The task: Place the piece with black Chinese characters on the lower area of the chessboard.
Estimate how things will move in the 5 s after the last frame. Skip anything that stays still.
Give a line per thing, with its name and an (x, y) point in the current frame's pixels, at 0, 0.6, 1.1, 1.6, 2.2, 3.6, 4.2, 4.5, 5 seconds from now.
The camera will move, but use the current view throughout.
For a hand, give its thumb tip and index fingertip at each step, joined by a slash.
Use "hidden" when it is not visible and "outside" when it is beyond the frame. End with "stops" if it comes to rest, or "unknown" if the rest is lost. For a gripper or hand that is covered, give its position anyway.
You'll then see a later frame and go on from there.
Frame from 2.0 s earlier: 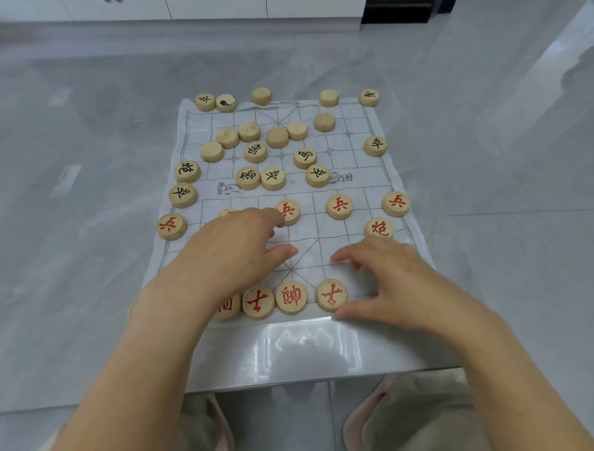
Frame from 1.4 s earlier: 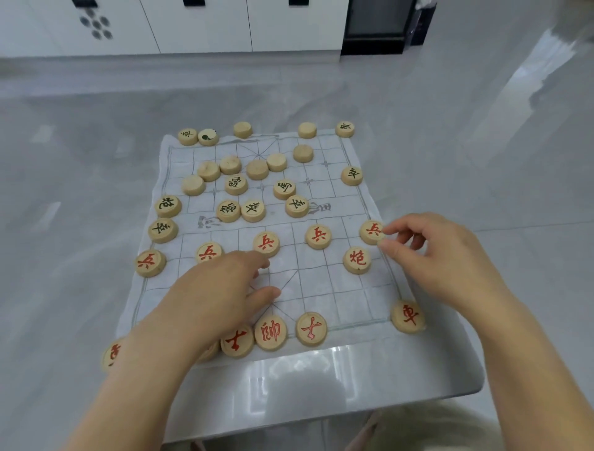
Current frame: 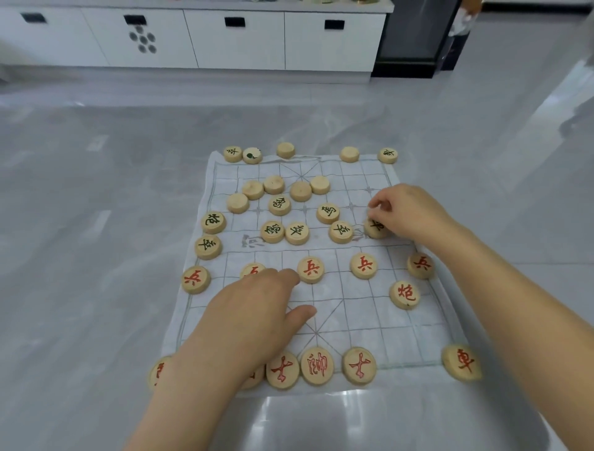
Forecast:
wooden red elephant piece: (320, 184) (324, 178) hidden hidden hidden (338, 198) stops
wooden black general piece: (286, 150) (286, 150) (286, 150) (286, 150) (286, 150) (286, 150) (298, 164) (300, 164) (294, 157)
left hand: (319, 295)/(304, 271) (254, 281)/(246, 258) (219, 219)/(208, 200) (242, 196)/(233, 201) (242, 187)/(234, 180) (169, 237)/(172, 222) (185, 242)/(181, 228) stops
right hand: (369, 208)/(370, 205) (322, 174)/(326, 174) (298, 192)/(307, 178) (293, 182)/(298, 180) (292, 176)/(292, 174) (295, 152)/(301, 144) (302, 150)/(300, 159) (291, 169)/(301, 155) (315, 144)/(321, 131)

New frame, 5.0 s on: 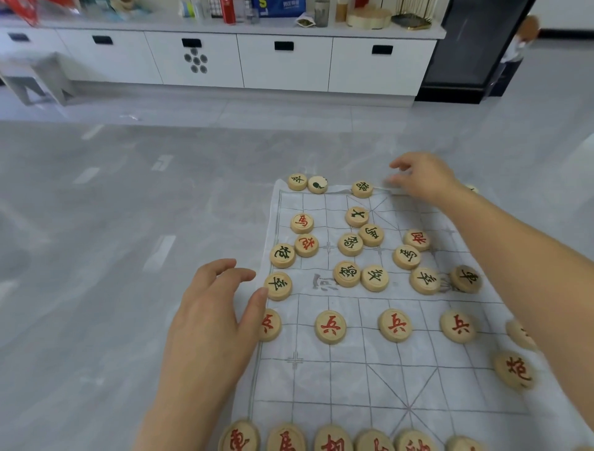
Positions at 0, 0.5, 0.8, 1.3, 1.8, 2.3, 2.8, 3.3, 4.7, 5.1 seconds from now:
wooden red cannon piece: (306, 245) (306, 245) (306, 245) (306, 245) (306, 245) (306, 245) (306, 245) (306, 245) (296, 351) (296, 354)
wooden red horse piece: (302, 223) (302, 223) (302, 223) (302, 223) (331, 203) outside outside stops
wooden black cannon piece: (421, 181) (416, 174) (406, 187) (403, 191) (400, 195) stops
left hand: (264, 286)/(256, 269) (271, 288)/(263, 272) (274, 291)/(268, 274) (272, 287)/(266, 270) (282, 284)/(274, 265) (372, 325)/(353, 294) (355, 326)/(332, 296) (292, 326)/(272, 293) (241, 324)/(223, 293) (252, 333)/(235, 299)
right hand: (387, 177)/(392, 162) (417, 168)/(416, 183) (417, 177)/(404, 185) (342, 185)/(342, 183) (320, 206)/(318, 196) outside/(584, 429) outside/(528, 401) (324, 263)/(327, 234) (283, 374)/(283, 325) (320, 345)/(316, 289)

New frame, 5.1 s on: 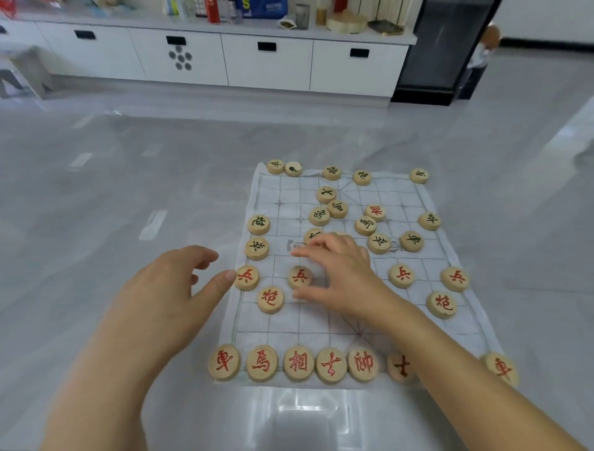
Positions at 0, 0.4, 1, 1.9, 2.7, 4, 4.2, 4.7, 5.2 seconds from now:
wooden red elephant piece: (374, 213) (374, 213) (436, 300) (436, 364) hidden hidden hidden hidden hidden
wooden black advisor piece with spotted back: (293, 168) (293, 168) (293, 168) (293, 168) (293, 168) (293, 168) (293, 168) (294, 169) (289, 151)
wooden black soldier piece: (276, 166) (276, 166) (276, 166) (276, 166) (276, 166) (283, 180) (289, 193) stops
left hand: (234, 263)/(221, 245) (276, 266)/(262, 246) (301, 268)/(288, 250) (305, 265)/(291, 247) (272, 236)/(266, 222) (244, 238)/(236, 214) stops
right hand: (291, 287)/(288, 246) (404, 213)/(379, 191) (432, 316)/(419, 285) (433, 388)/(427, 349) (313, 223)/(313, 203) (280, 180)/(291, 175) (285, 194)/(299, 194) (281, 171)/(290, 160) (296, 140)/(286, 148)

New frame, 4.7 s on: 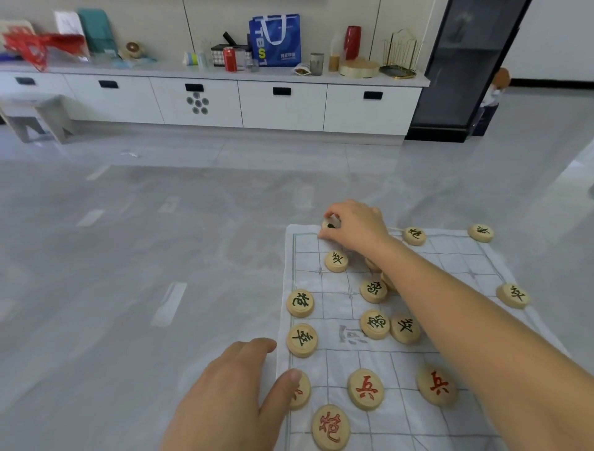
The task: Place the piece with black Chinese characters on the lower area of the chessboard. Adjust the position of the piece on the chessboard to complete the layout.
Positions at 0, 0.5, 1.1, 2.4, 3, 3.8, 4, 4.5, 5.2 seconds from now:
wooden black advisor piece with spotted back: (330, 225) (329, 208) (380, 195) (358, 230) stops
left hand: (299, 347)/(280, 307) (299, 347)/(282, 307) (296, 349)/(279, 307) (301, 350)/(286, 309) (299, 350)/(284, 308) (301, 351)/(284, 309) (302, 352)/(285, 311) (304, 352)/(285, 312) (317, 362)/(294, 323)
right hand: (317, 228)/(325, 215) (338, 197)/(326, 205) (367, 198)/(379, 187) (359, 242)/(364, 212) (365, 239)/(384, 214) (386, 237)/(374, 212) (373, 240)/(383, 221) (413, 215)/(412, 195) (411, 238)/(415, 223)

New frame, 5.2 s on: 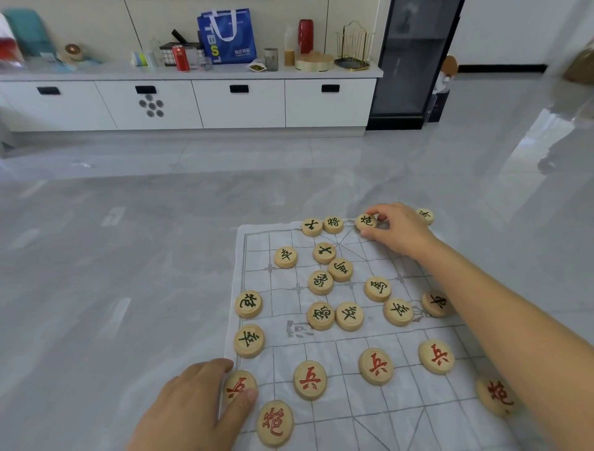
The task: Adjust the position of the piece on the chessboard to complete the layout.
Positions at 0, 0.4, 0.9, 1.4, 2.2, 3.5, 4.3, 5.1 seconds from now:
wooden black cannon piece: (367, 222) (429, 218) (442, 235) (421, 251) stops
wooden black soldier piece: (398, 311) (398, 311) (398, 311) (398, 311) (398, 311) (397, 312) (402, 272) (402, 273)
left hand: (260, 362)/(240, 326) (262, 361)/(245, 327) (259, 353)/(237, 326) (259, 352)/(236, 328) (254, 355)/(232, 332) stops
right hand: (359, 228)/(364, 213) (423, 225)/(426, 210) (433, 241)/(433, 226) (416, 256)/(411, 236) (440, 285)/(442, 262) (395, 290)/(396, 277) (404, 273)/(392, 244) (428, 225)/(429, 211)

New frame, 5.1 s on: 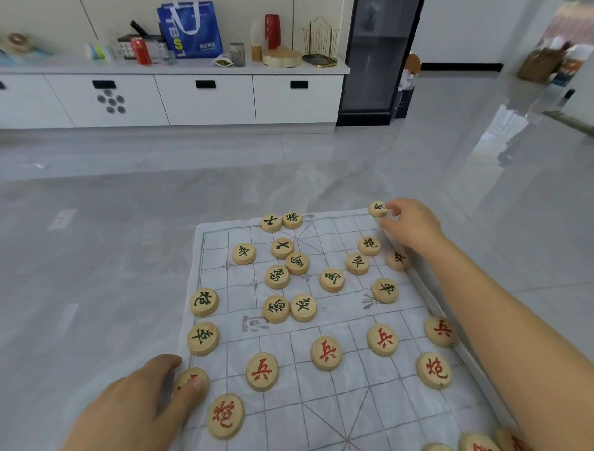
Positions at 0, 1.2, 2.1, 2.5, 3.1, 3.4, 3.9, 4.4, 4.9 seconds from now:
wooden black horse piece: (297, 263) (297, 263) (297, 262) (301, 262) (304, 259) (304, 258) (323, 238) (366, 216) (356, 214)
left hand: (205, 354)/(187, 331) (203, 351)/(187, 329) (204, 353)/(187, 329) (203, 349)/(186, 324) (205, 350)/(189, 327) (207, 351)/(188, 327) (205, 349)/(187, 326) (208, 348)/(191, 325) (214, 362)/(194, 331)
right hand: (381, 216)/(383, 203) (338, 212)/(354, 193) (288, 275)/(297, 249) (291, 269)/(299, 247) (294, 267)/(304, 243) (296, 268)/(304, 244) (318, 248)/(321, 225) (360, 222)/(370, 204) (350, 218)/(359, 204)

